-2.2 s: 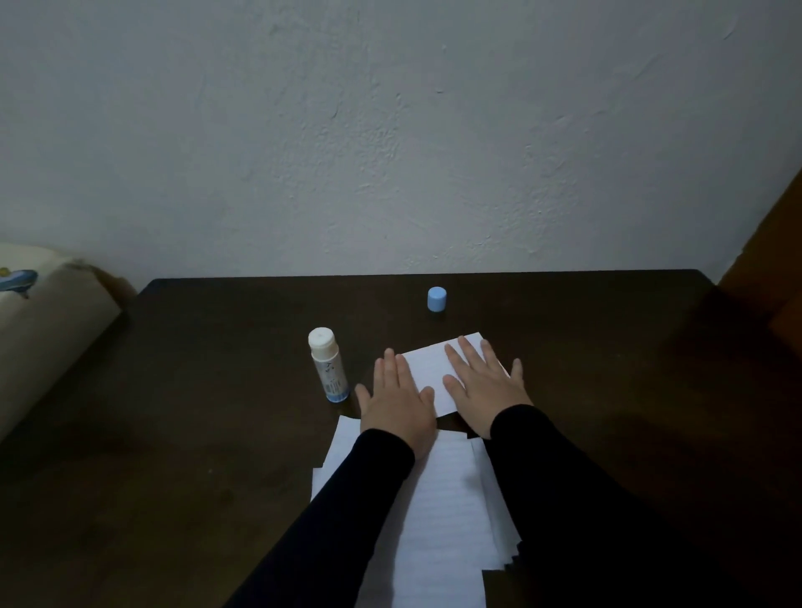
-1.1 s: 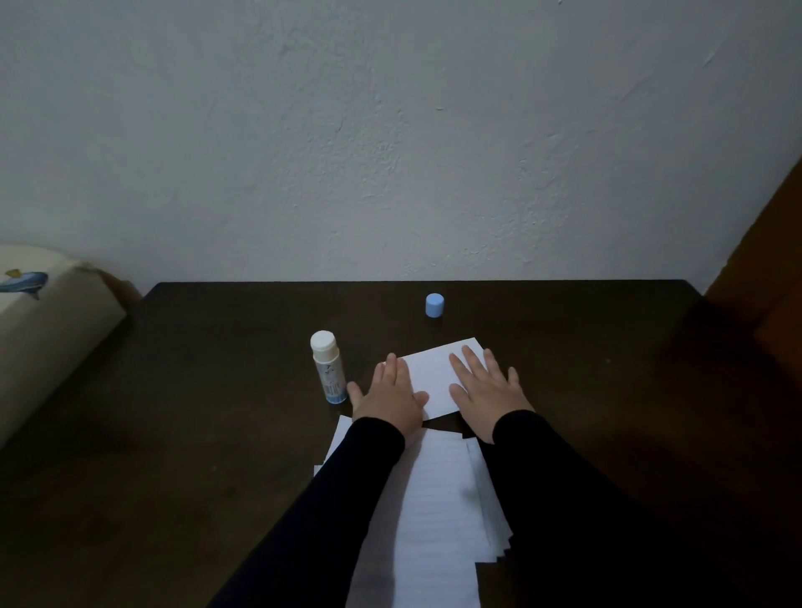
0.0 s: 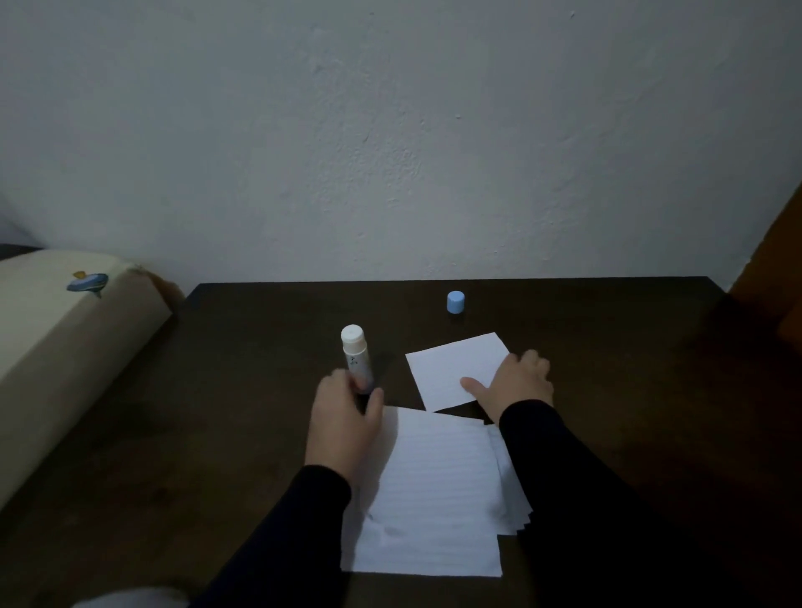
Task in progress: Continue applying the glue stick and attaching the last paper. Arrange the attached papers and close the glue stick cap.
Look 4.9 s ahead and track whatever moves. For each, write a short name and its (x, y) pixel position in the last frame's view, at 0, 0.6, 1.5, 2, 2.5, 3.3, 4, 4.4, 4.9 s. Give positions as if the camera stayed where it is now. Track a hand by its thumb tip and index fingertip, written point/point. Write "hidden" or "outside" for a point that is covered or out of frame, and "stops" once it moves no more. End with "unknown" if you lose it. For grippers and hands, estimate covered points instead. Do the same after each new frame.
glue stick: (357, 359) (322, 344) (312, 353) stops
small white paper sheet: (460, 370) (461, 373) (402, 459) (444, 474) hidden hidden hidden hidden hidden
stack of lined papers: (429, 489) (429, 489) (429, 489) (441, 480) (434, 496) (420, 499) (441, 386) (439, 404) (436, 397)
left hand: (378, 389)/(368, 388) (336, 356)/(320, 338) (361, 398)/(359, 401) (424, 450)/(419, 408) (419, 504)/(390, 433) (407, 499)/(407, 472) (401, 410)/(387, 375) (403, 413)/(391, 373) (401, 418)/(391, 382)
right hand: (466, 376)/(511, 357) (471, 391)/(514, 381) (442, 451)/(448, 472) (459, 488)/(510, 456) (451, 515)/(491, 488) (448, 504)/(487, 463) (454, 397)/(470, 373) (443, 398)/(481, 360) (452, 406)/(472, 379)

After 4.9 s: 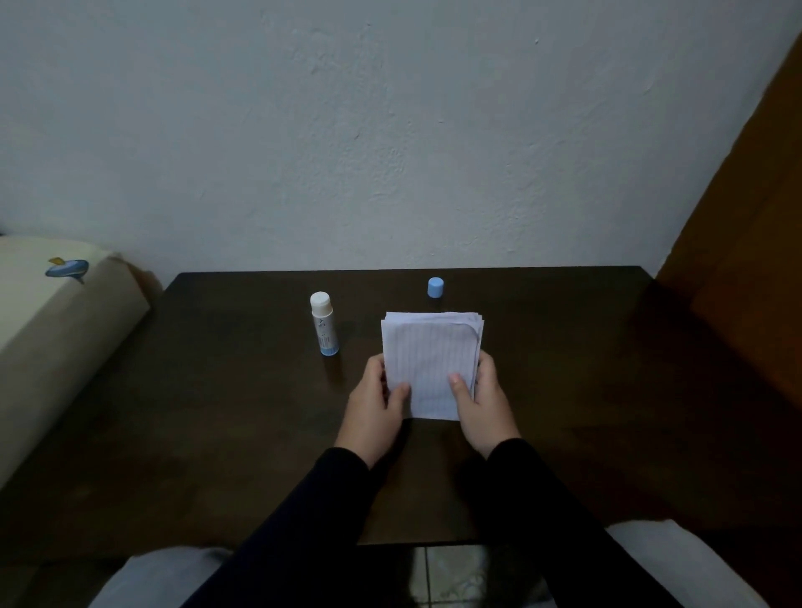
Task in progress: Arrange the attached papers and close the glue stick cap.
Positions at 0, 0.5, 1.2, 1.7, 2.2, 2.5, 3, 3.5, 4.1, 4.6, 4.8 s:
glue stick: (325, 325) (325, 325) (324, 321) (348, 322) (358, 330) (377, 336) (411, 393) (429, 395) (446, 375) (451, 368) (452, 367)
stack of lined papers: (431, 364) (426, 356) (438, 345) (447, 348) stops
left hand: (407, 377)/(396, 348) (403, 369)/(395, 352) (338, 334)/(314, 315) (360, 335)/(344, 318) (370, 343)/(358, 326) (389, 349)/(372, 327) (419, 417)/(416, 380) (419, 432)/(404, 399) (435, 404)/(422, 398) (432, 397)/(425, 394) (427, 389)/(428, 390)
right hand: (450, 366)/(464, 344) (459, 367)/(462, 351) (464, 345)/(468, 336) (473, 352)/(477, 353) (467, 342)/(497, 330) (448, 349)/(463, 329) (408, 396)/(412, 382) (425, 387)/(423, 386) (442, 371)/(439, 371) (446, 364)/(449, 363) (447, 360)/(451, 361)

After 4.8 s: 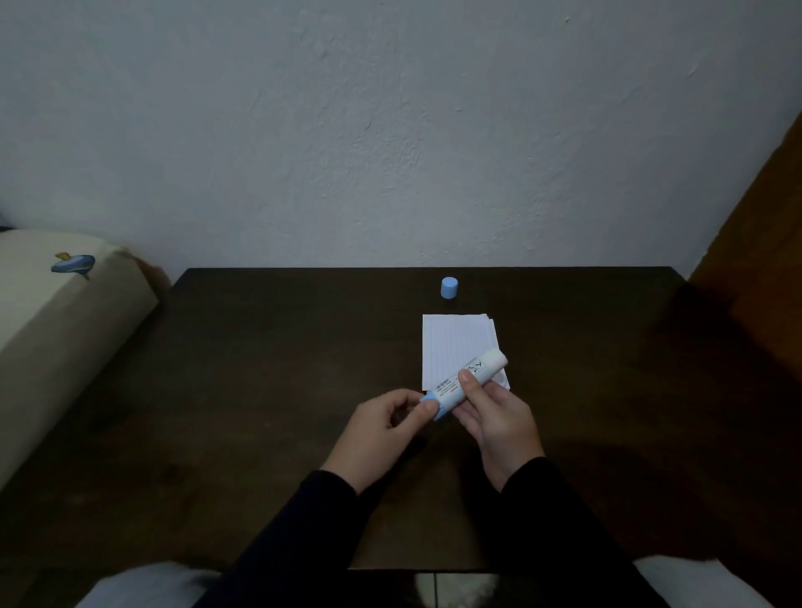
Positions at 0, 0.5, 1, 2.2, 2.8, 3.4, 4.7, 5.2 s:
left hand: (437, 403)/(439, 404) (444, 416)/(436, 396) (447, 424)/(432, 396) (435, 401)/(435, 406) (437, 405)/(436, 399) (443, 420)/(431, 401) stops

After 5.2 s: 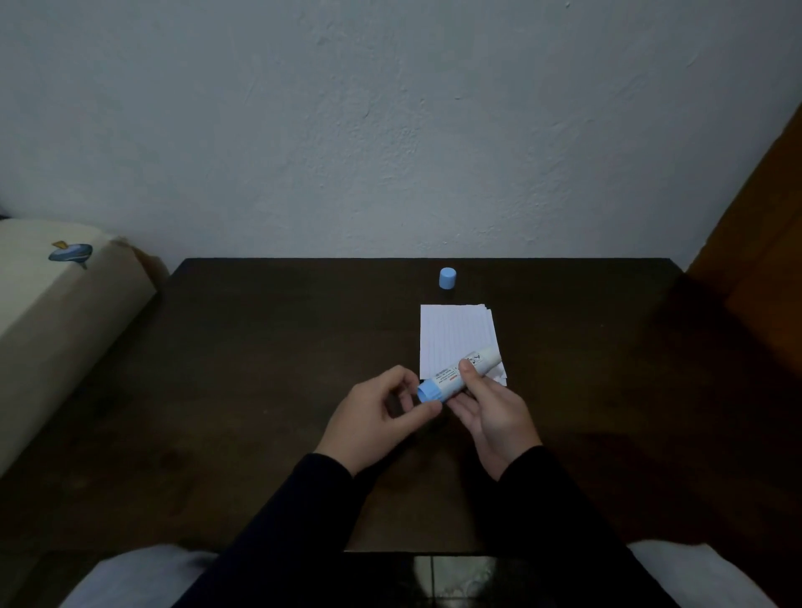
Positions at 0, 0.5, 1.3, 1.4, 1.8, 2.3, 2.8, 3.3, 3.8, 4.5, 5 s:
glue stick: (460, 376) (459, 376) (458, 377) (457, 375) (457, 377) (455, 375) (454, 375) (455, 376) (453, 381) (381, 331) (365, 313)
left hand: (437, 401)/(424, 400) (432, 392)/(426, 402) (440, 408)/(424, 395) (436, 400)/(429, 399) (437, 404)/(424, 395) (434, 398)/(424, 394) (435, 393)/(427, 401) (430, 382)/(425, 412) (420, 377)/(423, 413) (375, 340)/(388, 357) (361, 316)/(373, 332)
right hand: (458, 362)/(455, 364) (457, 362)/(454, 361) (458, 363)/(455, 362) (457, 363)/(454, 362) (458, 363)/(458, 363) (457, 362)/(456, 360) (456, 361)/(453, 363) (454, 362)/(450, 362) (452, 368)/(449, 366) (435, 304)/(432, 294) (433, 281)/(432, 263)

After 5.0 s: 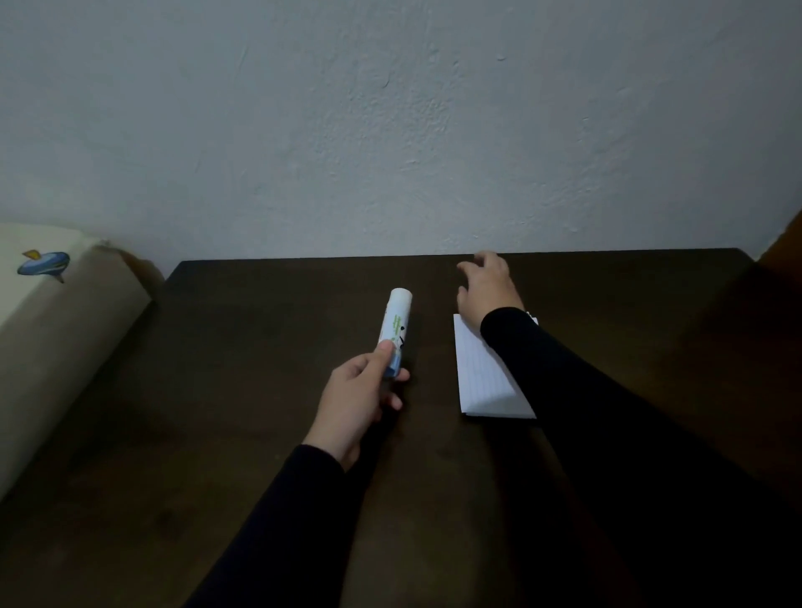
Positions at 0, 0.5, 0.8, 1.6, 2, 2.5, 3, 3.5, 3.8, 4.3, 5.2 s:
glue stick: (393, 332) (383, 328) (387, 327) (491, 436) (455, 444) (448, 421) (436, 423) (436, 442) (432, 447) (425, 424) (422, 434)
blue glue stick cap: (481, 282) (472, 278) (467, 275) (557, 408) (519, 411) (499, 401) (488, 405) (487, 432) (489, 438) (477, 408) (474, 421)
left hand: (389, 337)/(404, 354) (377, 333)/(393, 348) (383, 334)/(399, 349) (462, 438)/(481, 452) (415, 440)/(445, 457) (446, 423)/(455, 443) (430, 426)/(442, 439) (435, 449)/(442, 453) (430, 449)/(437, 460) (417, 434)/(431, 439) (418, 437)/(425, 452)
right hand: (467, 284)/(463, 262) (478, 295)/(457, 272) (461, 270)/(458, 253) (560, 386)/(558, 360) (518, 390)/(511, 368) (494, 400)/(484, 371) (502, 382)/(480, 385) (484, 394)/(468, 413) (462, 415)/(454, 425) (478, 398)/(458, 396) (468, 406)/(457, 397)

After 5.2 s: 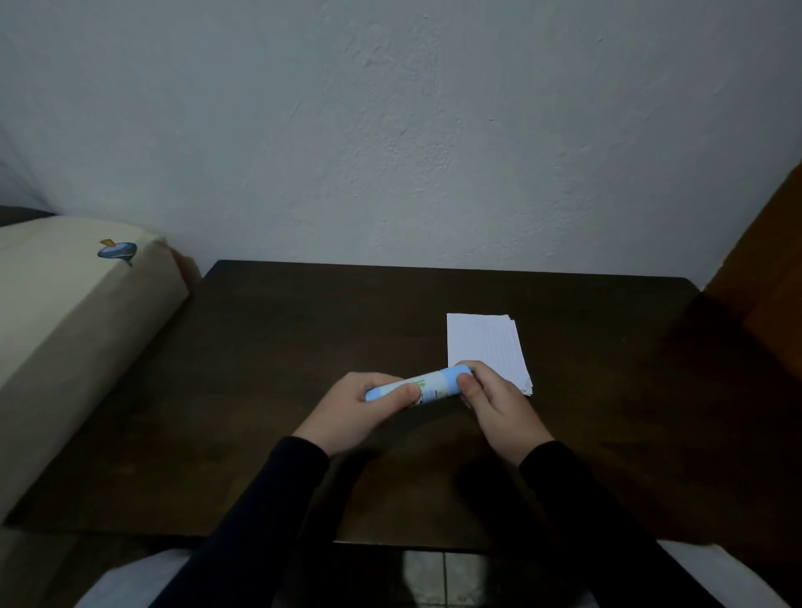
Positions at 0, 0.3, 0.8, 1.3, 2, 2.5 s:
glue stick: (420, 387) (421, 385) (417, 389) (421, 387) (440, 390) (427, 353)
blue glue stick cap: (459, 379) (457, 377) (455, 381) (459, 378) (469, 383) (427, 320)
left hand: (417, 383)/(422, 399) (419, 385)/(423, 392) (417, 389)/(424, 390) (419, 379)/(422, 399) (441, 405)/(447, 369) (438, 370)/(435, 356)
right hand: (455, 368)/(447, 366) (461, 363)/(448, 373) (455, 367)/(445, 382) (458, 367)/(449, 385) (475, 356)/(464, 384) (491, 357)/(499, 346)

